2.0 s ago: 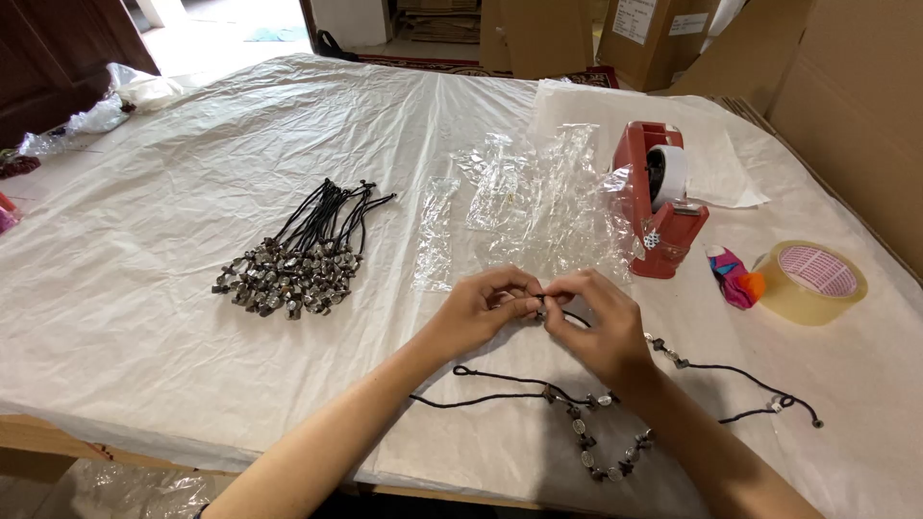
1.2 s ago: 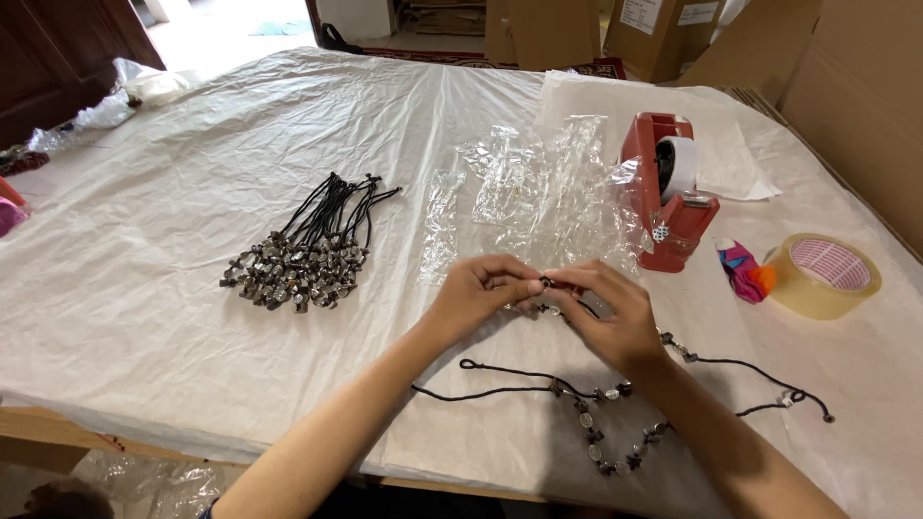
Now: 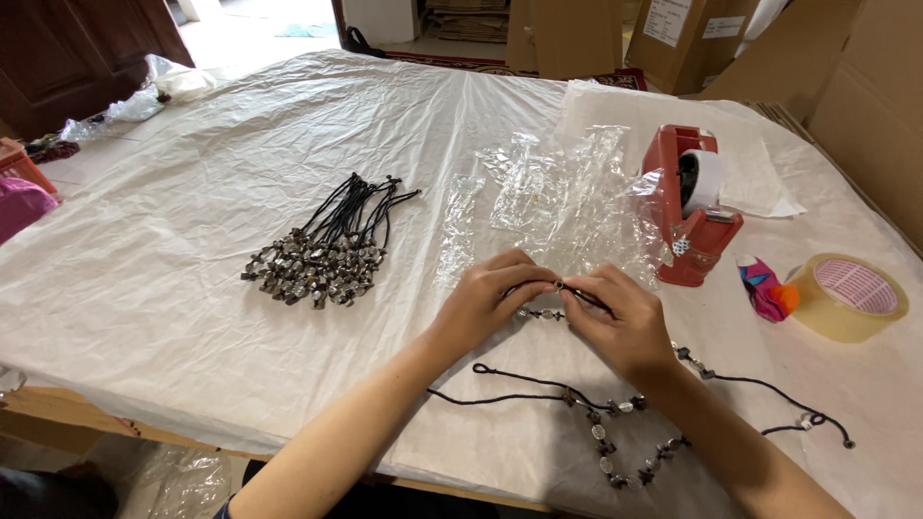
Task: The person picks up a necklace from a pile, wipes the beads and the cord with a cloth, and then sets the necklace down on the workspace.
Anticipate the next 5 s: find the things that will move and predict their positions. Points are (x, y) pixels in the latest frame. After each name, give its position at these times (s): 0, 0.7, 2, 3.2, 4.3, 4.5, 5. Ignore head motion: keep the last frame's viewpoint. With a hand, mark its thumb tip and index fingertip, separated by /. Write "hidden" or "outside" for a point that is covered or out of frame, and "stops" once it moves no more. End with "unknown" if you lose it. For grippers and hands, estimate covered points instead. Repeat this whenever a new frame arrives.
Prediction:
black cord necklace with silver beads: (539, 313) (556, 313) (548, 310) (584, 291) (495, 233) stops
left hand: (550, 288)/(555, 280) (566, 294)/(566, 286) (543, 300)/(538, 305) (498, 258)/(508, 258) (489, 228)/(494, 253) (490, 230)/(485, 259) (480, 251)/(488, 233)
right hand: (553, 292)/(555, 281) (566, 297)/(567, 294) (713, 235)/(714, 226) (738, 203)/(739, 208) (619, 132)/(629, 129) (616, 144)/(623, 144) (638, 158)/(645, 158)

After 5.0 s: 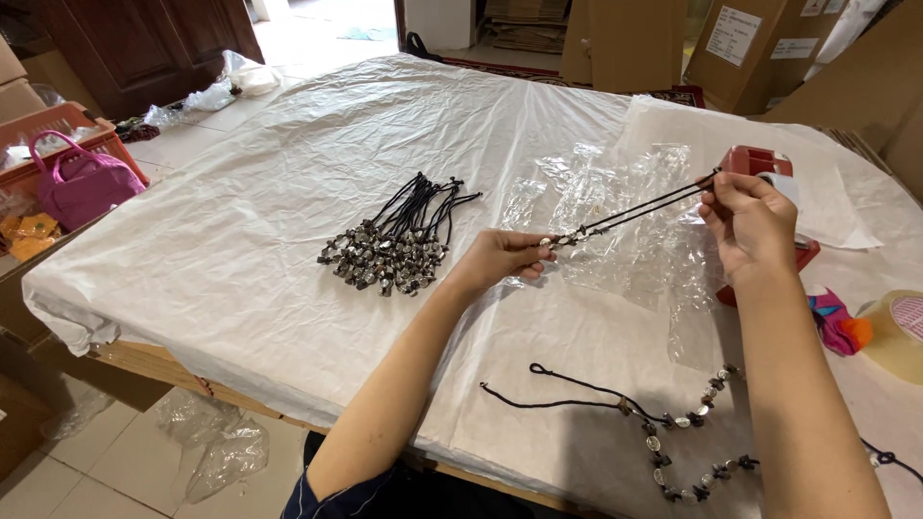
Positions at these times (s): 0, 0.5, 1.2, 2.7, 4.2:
black cord necklace with silver beads: (557, 242) (560, 250) (567, 212) (436, 140) (455, 156)
small clear plastic bag: (521, 212) (521, 212) (521, 212) (474, 241) (651, 177)
left hand: (545, 255)/(552, 239) (556, 266)/(562, 242) (539, 229)/(546, 209) (421, 84)/(430, 71) (444, 118)/(447, 108)
right hand: (714, 176)/(722, 178) (721, 177)/(727, 180) (736, 171)/(743, 167) (444, 325)/(437, 269) (634, 210)/(638, 206)

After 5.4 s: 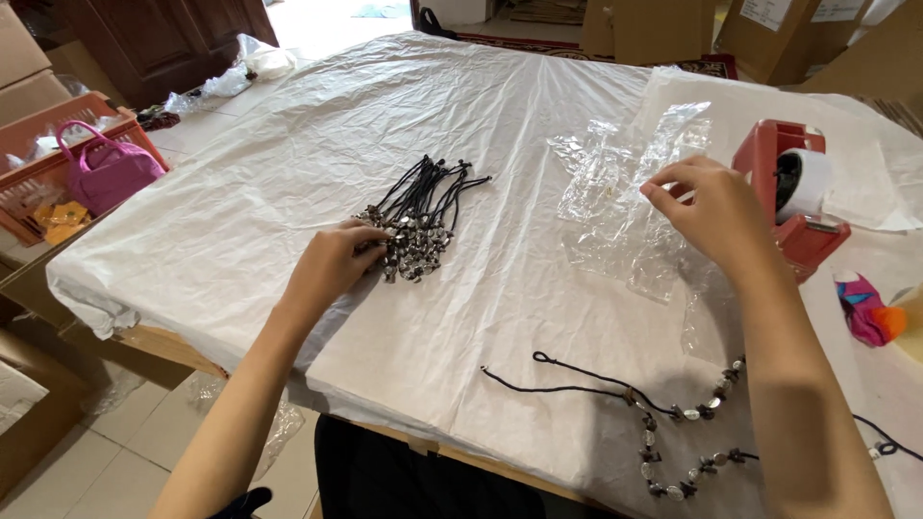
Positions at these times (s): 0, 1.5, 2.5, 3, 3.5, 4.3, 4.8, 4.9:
black cord necklace with silver beads: (411, 235) (434, 241) hidden hidden hidden hidden hidden hidden
black cord necklace with silver beads: (728, 378) (728, 378) (672, 335) (658, 321) (656, 318) (646, 322) (657, 315) (663, 320)
pink, orange and blue cloth: (868, 311) (868, 311) (868, 311) (873, 313) (873, 325) (634, 273) (681, 260) (693, 259)
left hand: (386, 251)/(390, 238) (440, 259)/(438, 238) (615, 284)/(627, 266) (566, 284)/(586, 260) (558, 264)/(573, 265) (620, 255)/(639, 249) (630, 254)/(602, 217) (633, 259)/(608, 234)
right hand: (646, 187)/(649, 193) (825, 332)/(802, 309) (776, 291)/(780, 293) (859, 325)/(857, 310) (882, 333)/(871, 321) (646, 268)/(651, 245) (678, 255)/(697, 239) (701, 251)/(709, 242)

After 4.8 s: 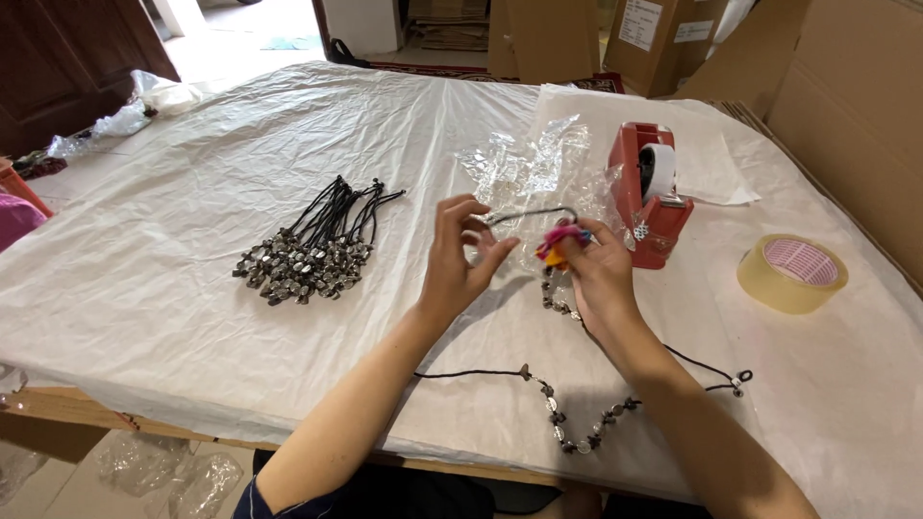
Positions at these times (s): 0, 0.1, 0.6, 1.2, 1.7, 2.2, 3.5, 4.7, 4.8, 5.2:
black cord necklace with silver beads: (549, 293) (557, 297) (536, 300) (514, 286) (531, 293) (523, 290) (504, 291) (528, 319) (513, 314) (528, 317)
pink, orange and blue cloth: (562, 242) (573, 241) (565, 240) (646, 211) (564, 236) (587, 225) (532, 263) (524, 272) stops
left hand: (516, 241)/(488, 211) (520, 245)/(496, 226) (540, 272)/(535, 259) (524, 263)/(517, 254) (549, 285)/(547, 254) (533, 258)/(539, 256) (508, 228)/(520, 222) (492, 214)/(501, 211) (483, 209)/(493, 208) (476, 204)/(486, 204)
right hand: (562, 239)/(575, 224) (579, 233)/(586, 226) (565, 237)/(587, 223) (657, 202)/(672, 196) (564, 234)/(587, 192) (591, 218)/(602, 194) (519, 284)/(524, 239) (518, 264)/(508, 259) (510, 273)/(505, 254) (509, 268)/(508, 273)

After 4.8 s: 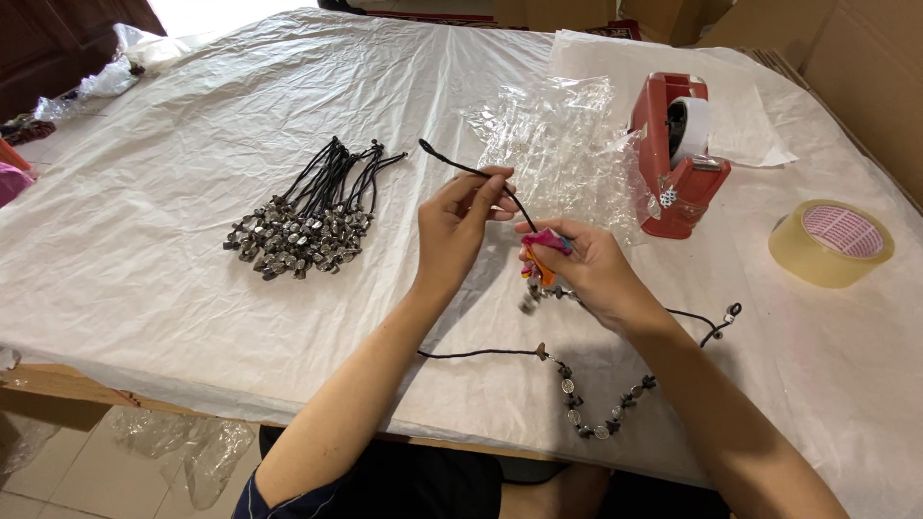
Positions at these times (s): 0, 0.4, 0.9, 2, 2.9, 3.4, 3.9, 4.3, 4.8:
black cord necklace with silver beads: (532, 297) (550, 301) (555, 299) (532, 267) (537, 279) (546, 286) (562, 297) (547, 289) (553, 261)
pink, orange and blue cloth: (544, 254) (541, 251) (546, 249) (582, 216) (556, 247) (552, 243) (555, 252) (538, 250) (567, 230)
left hand: (499, 177)/(510, 176) (491, 172)/(502, 172) (477, 166)/(490, 164) (537, 206)/(536, 198) (547, 217)/(547, 207) (541, 213)/(537, 202) (548, 220)/(545, 210) (525, 200)/(526, 191) (516, 189)/(519, 170)
right hand: (527, 249)/(521, 227) (527, 243)/(525, 249) (533, 242)/(533, 245) (594, 212)/(586, 170) (543, 261)/(553, 226) (549, 236)/(534, 227) (545, 235)/(543, 264) (528, 244)/(520, 253) (565, 217)/(549, 223)

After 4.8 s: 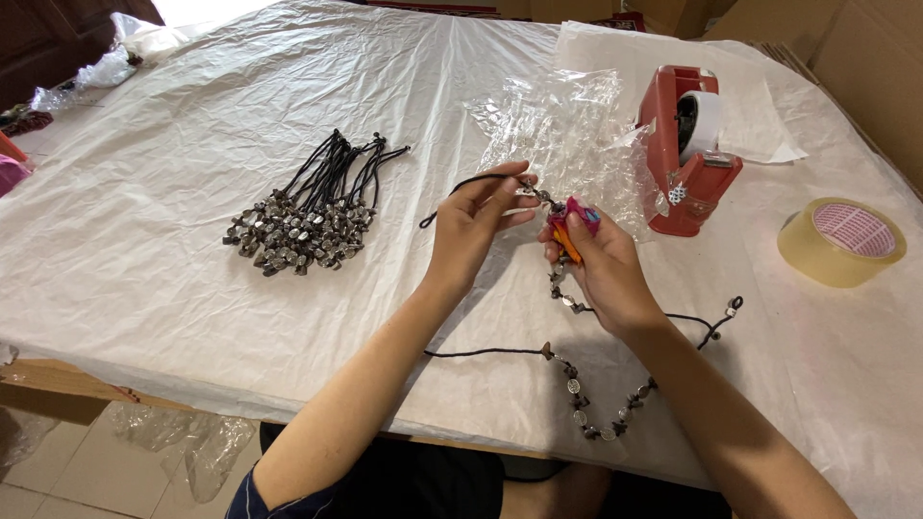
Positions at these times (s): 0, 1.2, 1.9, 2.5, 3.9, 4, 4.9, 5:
black cord necklace with silver beads: (558, 259) (567, 261) (547, 246) (545, 243) (538, 227) (547, 232) (535, 235) (537, 233)
pink, orange and blue cloth: (573, 228) (576, 236) (574, 235) (551, 253) (573, 241) (554, 256) (552, 265) (551, 266)
left hand: (522, 185)/(525, 166) (543, 209)/(538, 194) (533, 199)/(529, 187) (520, 193)/(515, 184) (510, 181)/(505, 173) (522, 191)/(517, 181) (502, 181)/(496, 172) (500, 179)/(494, 170)
right hand: (571, 214)/(554, 221) (579, 204)/(566, 247) (577, 213)/(547, 214) (537, 235)/(538, 259) (565, 222)/(557, 215) (545, 242)/(542, 230) (531, 246)/(529, 274) (531, 247)/(526, 271)

